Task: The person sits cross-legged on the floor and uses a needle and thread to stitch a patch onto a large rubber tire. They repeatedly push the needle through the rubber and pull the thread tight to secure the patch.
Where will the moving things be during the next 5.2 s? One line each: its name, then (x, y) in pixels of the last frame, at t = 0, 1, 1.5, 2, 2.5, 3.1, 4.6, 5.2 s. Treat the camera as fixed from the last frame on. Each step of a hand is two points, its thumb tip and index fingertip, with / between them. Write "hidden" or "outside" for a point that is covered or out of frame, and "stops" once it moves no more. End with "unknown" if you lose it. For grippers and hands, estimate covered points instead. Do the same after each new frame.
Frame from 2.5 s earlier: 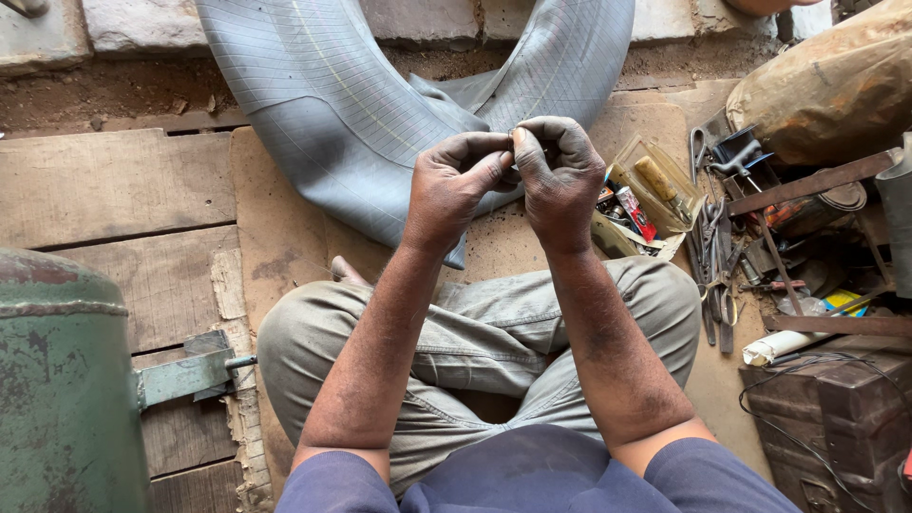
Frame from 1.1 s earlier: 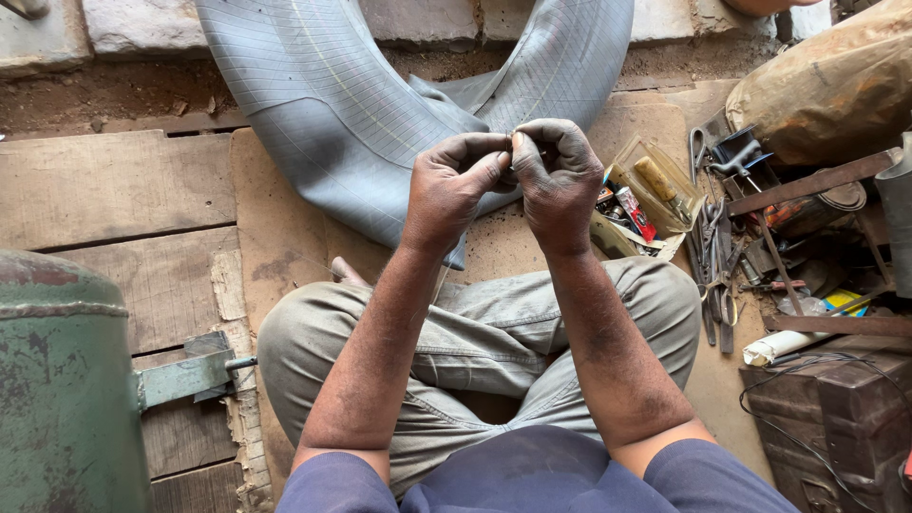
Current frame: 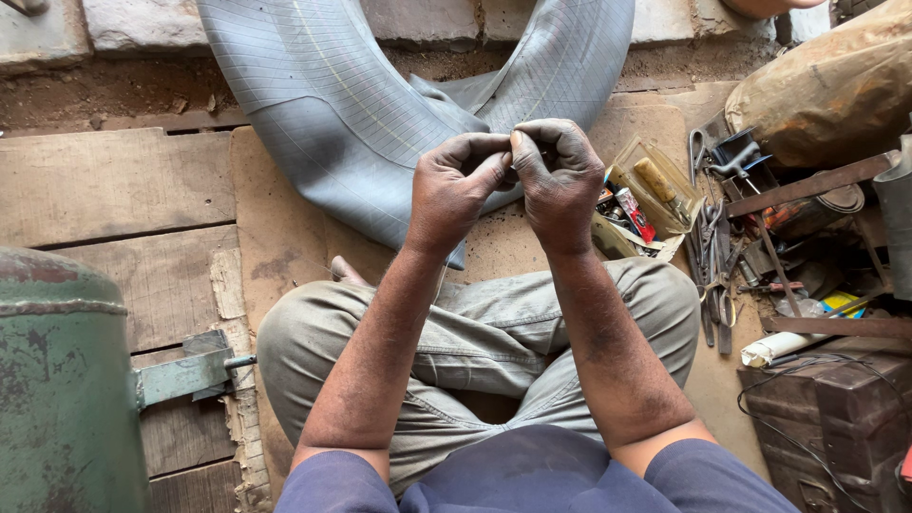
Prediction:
thin white thread: (440, 282) (440, 282) (440, 282) (439, 282) (440, 282) (439, 282) (499, 146) (492, 151)
left hand: (505, 154)/(511, 142) (504, 155)/(512, 141) (505, 154)/(512, 143) (500, 153)/(509, 141) (499, 153)/(507, 142) (501, 154)/(509, 143) (503, 152)/(486, 156) (496, 166)/(483, 139)
right hand: (519, 136)/(520, 132) (521, 135)/(523, 133) (519, 136)/(522, 134) (519, 137)/(522, 135) (517, 136)/(521, 135) (517, 135)/(522, 133) (515, 140)/(510, 138) (512, 146)/(504, 143)

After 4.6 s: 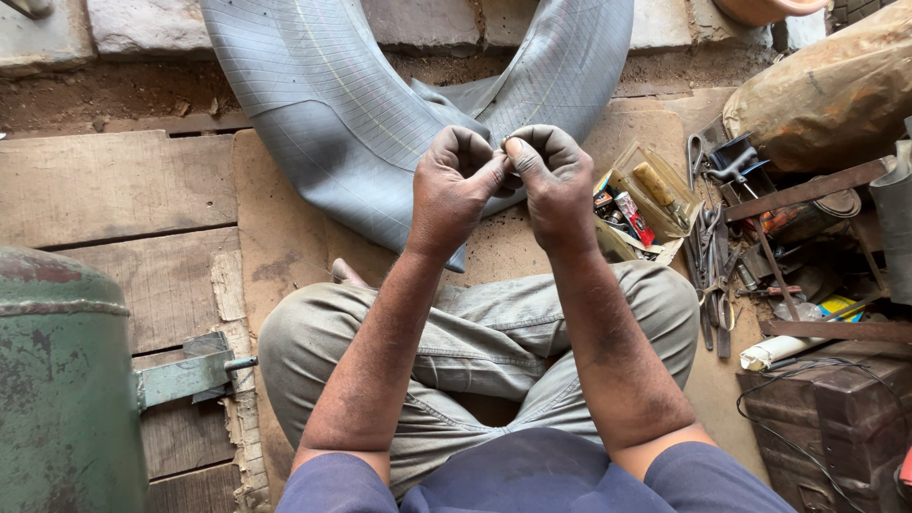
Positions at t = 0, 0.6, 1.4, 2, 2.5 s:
thin white thread: (500, 148) (492, 154) (493, 148) (491, 149) (431, 277)
left hand: (504, 154)/(487, 158) (497, 168)/(484, 142) (487, 154)/(486, 152) (486, 148)/(482, 152) (469, 137)/(472, 145)
right hand: (515, 143)/(510, 140) (513, 149)/(505, 145) (499, 156)/(500, 154) (496, 156)/(496, 154) (488, 172)/(498, 161)

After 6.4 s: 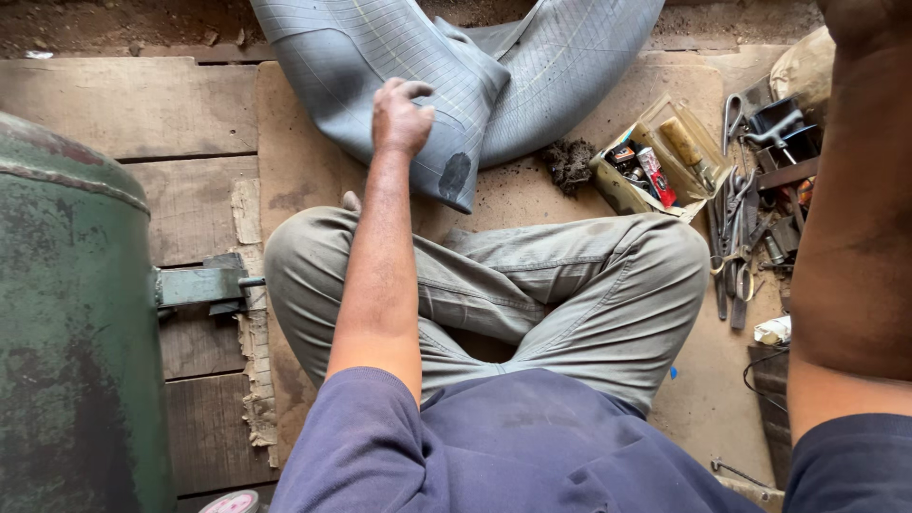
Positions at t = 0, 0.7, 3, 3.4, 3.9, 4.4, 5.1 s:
thin white thread: hidden hidden hidden (527, 170) (521, 147) (522, 158) (536, 143)
small sewing needle: hidden hidden hidden (526, 170) (537, 153) (523, 161) hidden
left hand: (427, 113)/(435, 97) (492, 112)/(490, 109) (502, 157)/(513, 166) (514, 164)/(517, 174) (478, 131)/(488, 141) (467, 115)/(479, 127) (480, 111)/(490, 127)
right hand: (854, 38)/(862, 29) (829, 171)/(831, 165) (676, 55)/(667, 52) (545, 158)/(540, 163) (561, 143)/(558, 145) (547, 154)/(543, 155) (563, 135)/(557, 122)

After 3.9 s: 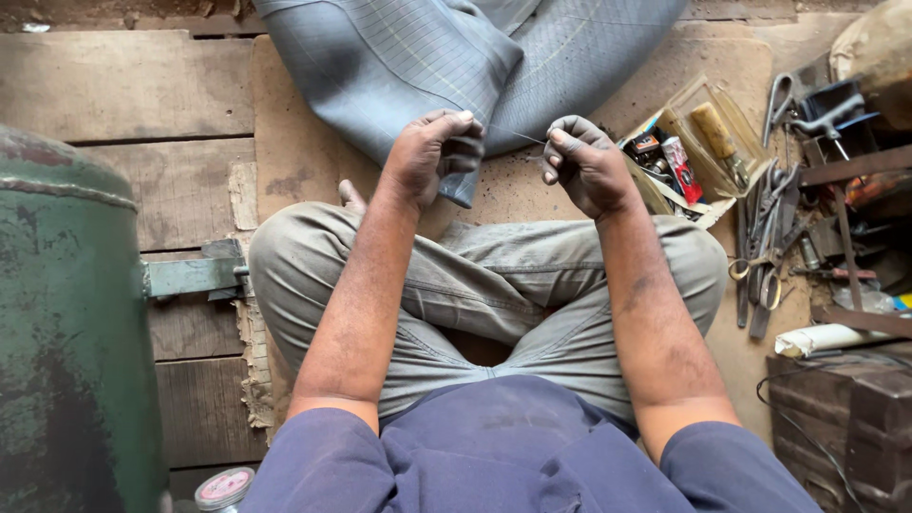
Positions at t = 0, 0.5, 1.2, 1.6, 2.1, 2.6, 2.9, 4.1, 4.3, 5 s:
thin white thread: (513, 134) (512, 146) (527, 131) (495, 131) (497, 114) (499, 121) stops
left hand: (465, 116)/(476, 127) (450, 99)/(463, 113) (464, 96)/(476, 113) (467, 99)/(486, 114) (459, 98)/(473, 109) (441, 93)/(461, 115) (481, 122)/(490, 115) (500, 132)/(488, 74) (500, 132)/(495, 76) (504, 137)/(498, 73)
right hand: (558, 129)/(555, 131) (541, 141)/(537, 142) (557, 123)/(552, 107) (495, 130)/(503, 113) (520, 119)/(520, 114) (534, 118)/(531, 113) (531, 118)/(526, 114) (521, 110)/(516, 110) (519, 113)/(515, 111) (515, 118)/(510, 117)

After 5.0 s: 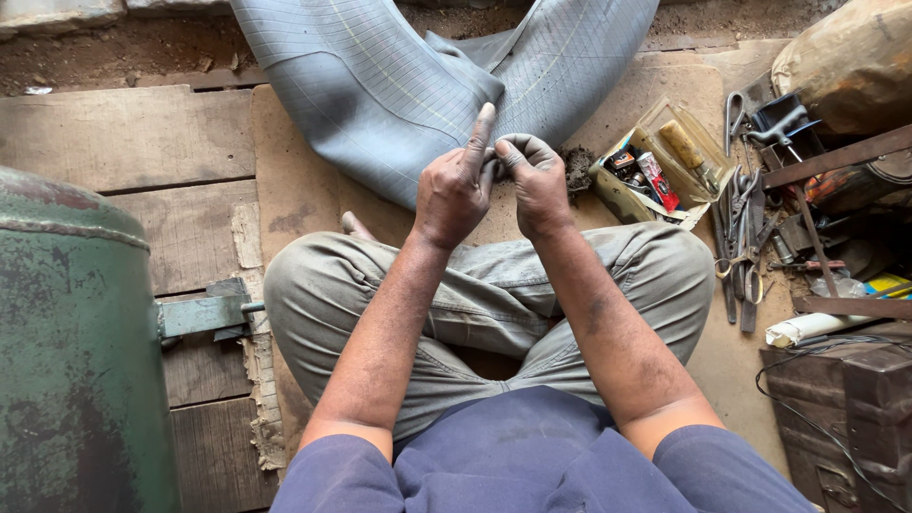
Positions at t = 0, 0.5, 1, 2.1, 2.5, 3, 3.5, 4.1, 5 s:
thin white thread: (494, 151) (493, 144) (481, 138) (511, 110) (542, 149) (458, 134) stops
left hand: (495, 162)/(487, 104) (483, 147)/(480, 130) (456, 128)/(464, 132) (292, 79)/(305, 86) (347, 83)/(356, 90) (444, 114)/(446, 122) (452, 115)/(455, 122) (441, 110)/(444, 102) (453, 120)/(456, 121)
right hand: (502, 144)/(497, 143) (504, 143)/(497, 143) (510, 146)/(501, 137) (727, 126)/(720, 131) (692, 116)/(688, 114) (480, 138)/(472, 138) (471, 133)/(464, 129) (480, 125)/(476, 124) (474, 130)/(470, 129)

